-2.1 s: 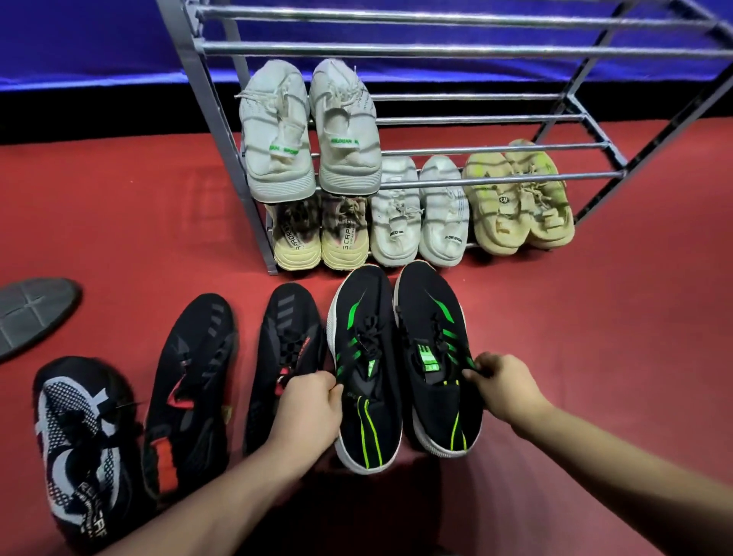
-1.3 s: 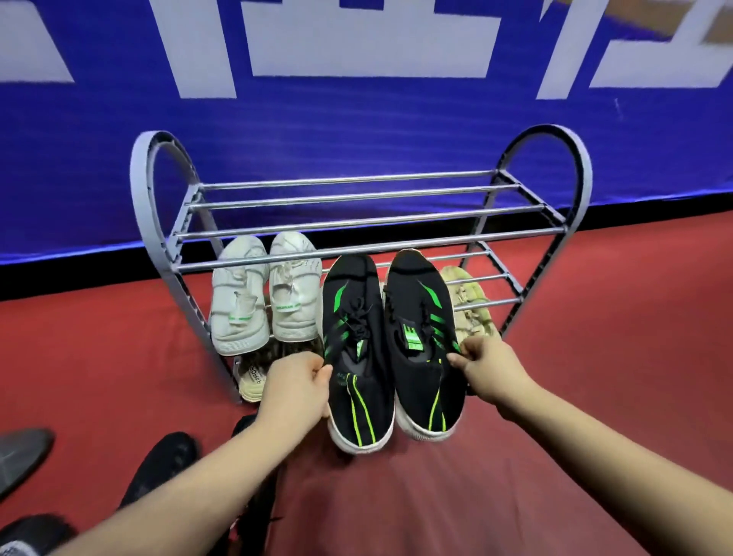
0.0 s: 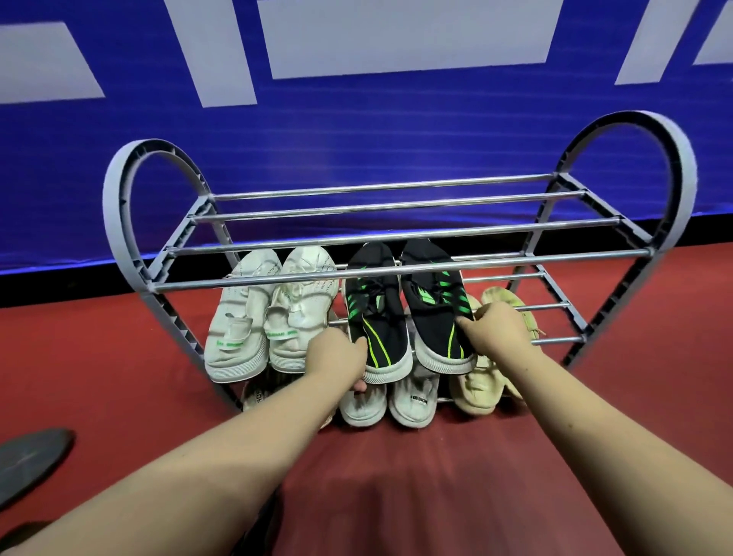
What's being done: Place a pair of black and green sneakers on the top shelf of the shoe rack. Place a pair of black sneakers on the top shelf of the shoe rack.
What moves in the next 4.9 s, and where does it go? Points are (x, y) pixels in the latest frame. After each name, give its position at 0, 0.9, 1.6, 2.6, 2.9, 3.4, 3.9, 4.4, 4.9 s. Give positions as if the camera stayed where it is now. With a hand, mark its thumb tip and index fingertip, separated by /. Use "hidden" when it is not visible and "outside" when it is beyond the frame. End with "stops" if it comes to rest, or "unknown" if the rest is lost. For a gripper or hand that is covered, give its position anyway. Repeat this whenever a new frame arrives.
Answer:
black and green sneaker (left shoe): (377, 312) (371, 308) (333, 314) hidden hidden hidden hidden hidden hidden
black and green sneaker (right shoe): (436, 305) (430, 302) (383, 313) hidden hidden hidden hidden hidden hidden
black 750 sneaker with orange marks (left shoe): (27, 462) (27, 462) (27, 462) (27, 462) (5, 478) (5, 486) outside stops
left hand: (360, 334)/(358, 355) (354, 325)/(345, 345) (95, 420)/(120, 404) outside outside outside outside outside outside
right hand: (459, 316)/(475, 334) (453, 311)/(466, 326) (266, 395)/(275, 397) outside outside outside outside outside outside

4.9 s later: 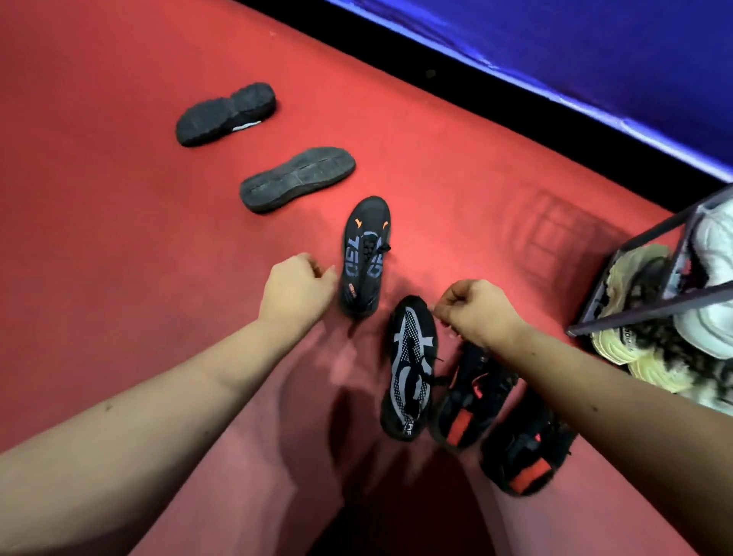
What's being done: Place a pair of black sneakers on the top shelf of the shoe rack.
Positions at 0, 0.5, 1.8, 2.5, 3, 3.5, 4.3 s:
black 750 sneaker with orange marks (right shoe): (297, 179) (297, 179) (285, 181) (304, 126) (296, 139) (309, 154) (309, 154)
black and white patterned sneaker: (226, 113) (226, 113) (230, 139) (247, 52) (254, 71) (242, 108) (249, 117)
left hand: (330, 264)/(322, 283) (154, 108)/(145, 131) (247, 116)/(238, 101) (236, 55)/(221, 4) (237, 86)/(225, 37) (211, 97)/(225, 90) (242, 102)/(240, 98)
right hand: (432, 305)/(441, 314) (328, 168)/(340, 183) (281, 182)/(271, 155) (286, 134)/(318, 107) (313, 136)/(309, 120) (327, 156)/(328, 152) (325, 159)/(330, 161)

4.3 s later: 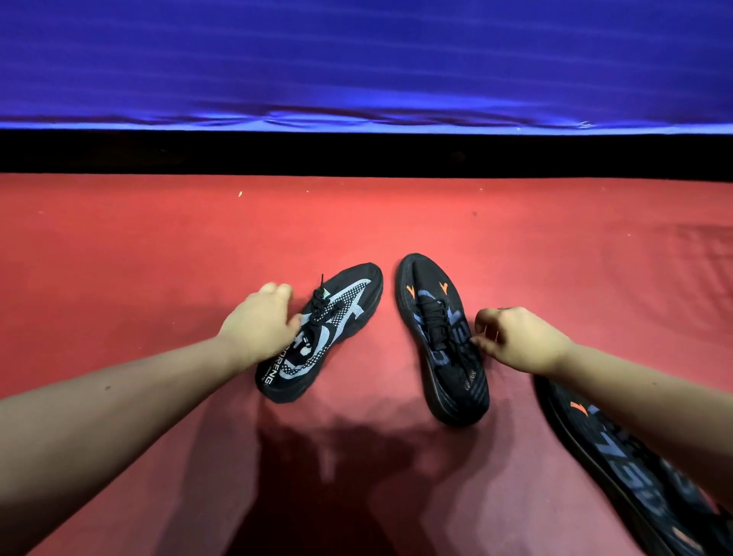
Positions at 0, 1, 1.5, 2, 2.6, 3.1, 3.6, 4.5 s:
black 750 sneaker with orange marks (left shoe): (628, 464) (632, 460) (582, 425) (386, 348) (375, 353) (375, 353) (597, 400) hidden
black 750 sneaker with orange marks (right shoe): (441, 339) (441, 339) (441, 339) (441, 339) (442, 338) (560, 395) (692, 427) hidden
black and white patterned sneaker: (321, 330) (449, 318) (382, 303) (295, 345) (311, 351) (424, 376) (535, 352) (535, 352)
left hand: (299, 314)/(286, 307) (426, 326)/(409, 339) (359, 314)/(341, 326) (276, 352)/(265, 370) (291, 346)/(288, 355) (399, 382)/(397, 379) (593, 407)/(567, 401) unknown
right hand: (474, 337)/(479, 334) (591, 385)/(602, 378) (567, 366)/(590, 369) (414, 308)/(421, 310) (451, 328)/(471, 342) (589, 405)/(598, 423) (709, 476)/(727, 507) unknown

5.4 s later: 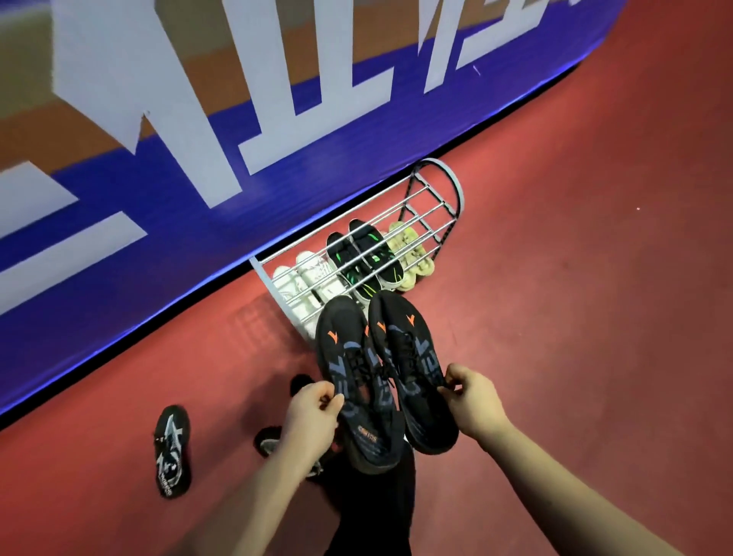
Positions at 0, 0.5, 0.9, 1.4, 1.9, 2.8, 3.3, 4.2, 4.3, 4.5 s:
black 750 sneaker with orange marks (left shoe): (359, 383) (406, 284) (440, 284) (427, 265) (408, 242) stops
black 750 sneaker with orange marks (right shoe): (412, 370) (445, 262) (469, 267) (449, 253) (427, 233) (429, 236) (433, 234) (432, 234) stops
left hand: (336, 398)/(336, 403) (394, 302)/(393, 301) (433, 303)/(436, 302) (419, 276)/(422, 280) (397, 248)/(401, 245) stops
right hand: (444, 391)/(454, 392) (468, 278)/(478, 272) (489, 275)/(497, 267) (463, 262)/(471, 259) (438, 233)/(438, 236) (440, 244)/(447, 248) (447, 241)/(452, 246) (445, 242)/(450, 246) (445, 241)/(449, 246) (442, 239)/(442, 241)

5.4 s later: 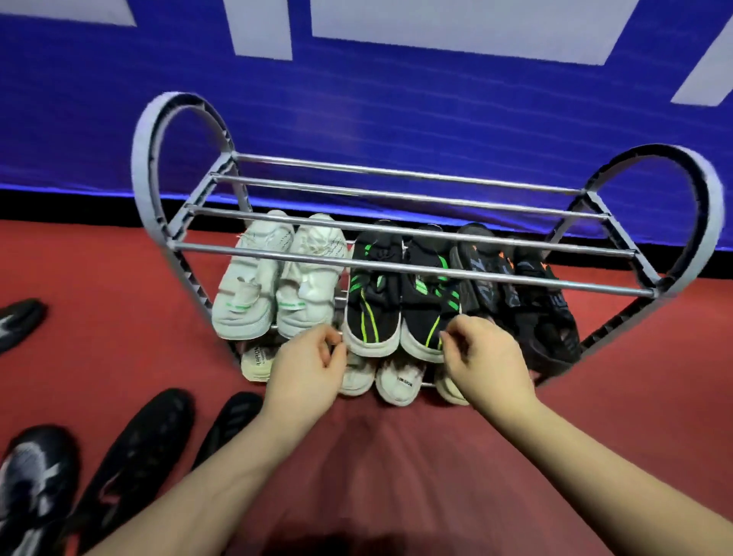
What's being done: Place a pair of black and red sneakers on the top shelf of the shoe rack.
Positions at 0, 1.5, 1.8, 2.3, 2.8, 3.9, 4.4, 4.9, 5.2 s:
black and red sneaker (left shoe): (128, 470) (103, 529) (94, 531) (99, 536) (110, 533) (122, 528) (120, 532) (92, 522) (59, 512)
black and red sneaker (right shoe): (229, 426) (198, 510) (197, 511) (204, 510) (208, 512) (216, 509) (219, 508) (204, 486) (198, 461)
left hand: (341, 344)/(340, 348) outside/(93, 554) outside/(94, 547) outside (80, 549)/outside (104, 534)/(99, 534) (100, 536)/(98, 550) (70, 555)/outside outside
right hand: (443, 334)/(453, 345) (219, 539)/(224, 551) (220, 536)/(228, 548) (236, 531)/(235, 541) (241, 531)/(246, 538) (235, 529)/(250, 533) (254, 517)/(254, 528) (242, 504)/(255, 512) (241, 490)/(255, 502)

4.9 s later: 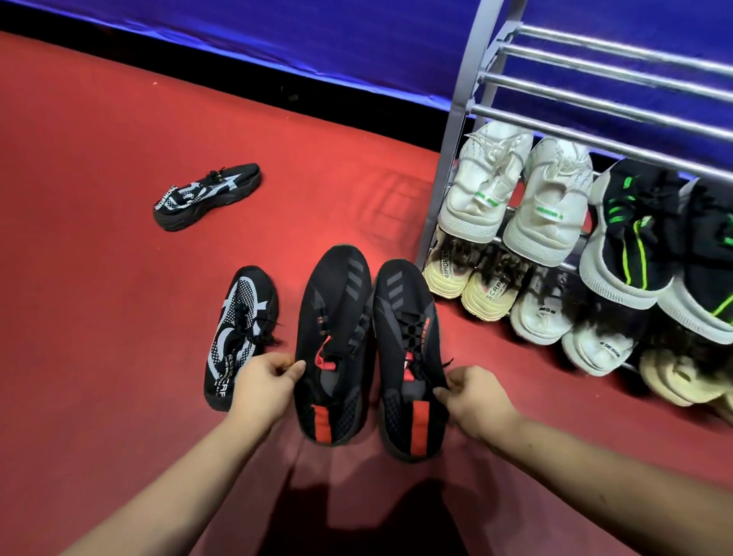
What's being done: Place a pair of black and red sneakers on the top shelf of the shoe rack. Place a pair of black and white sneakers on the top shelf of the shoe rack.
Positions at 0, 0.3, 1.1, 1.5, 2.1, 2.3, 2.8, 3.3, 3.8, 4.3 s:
black and red sneaker (left shoe): (334, 344) (337, 322) (504, 180) (630, 18) (624, 5) (618, 13) (600, 8) outside stops
black and red sneaker (right shoe): (409, 359) (421, 334) (609, 254) outside (689, 79) (685, 77) (664, 66) (692, 48) outside outside
left hand: (305, 362)/(292, 382) (304, 352)/(307, 362) (441, 218)/(466, 214) outside (636, 52)/(581, 66) (595, 4)/(573, 15) (570, 6)/(549, 11) (586, 1)/outside outside (234, 113)/(228, 111)
right hand: (437, 390)/(453, 402) (451, 377)/(472, 393) (641, 320)/(672, 347) outside outside outside (714, 75)/(728, 106) outside outside (445, 113)/(476, 145)

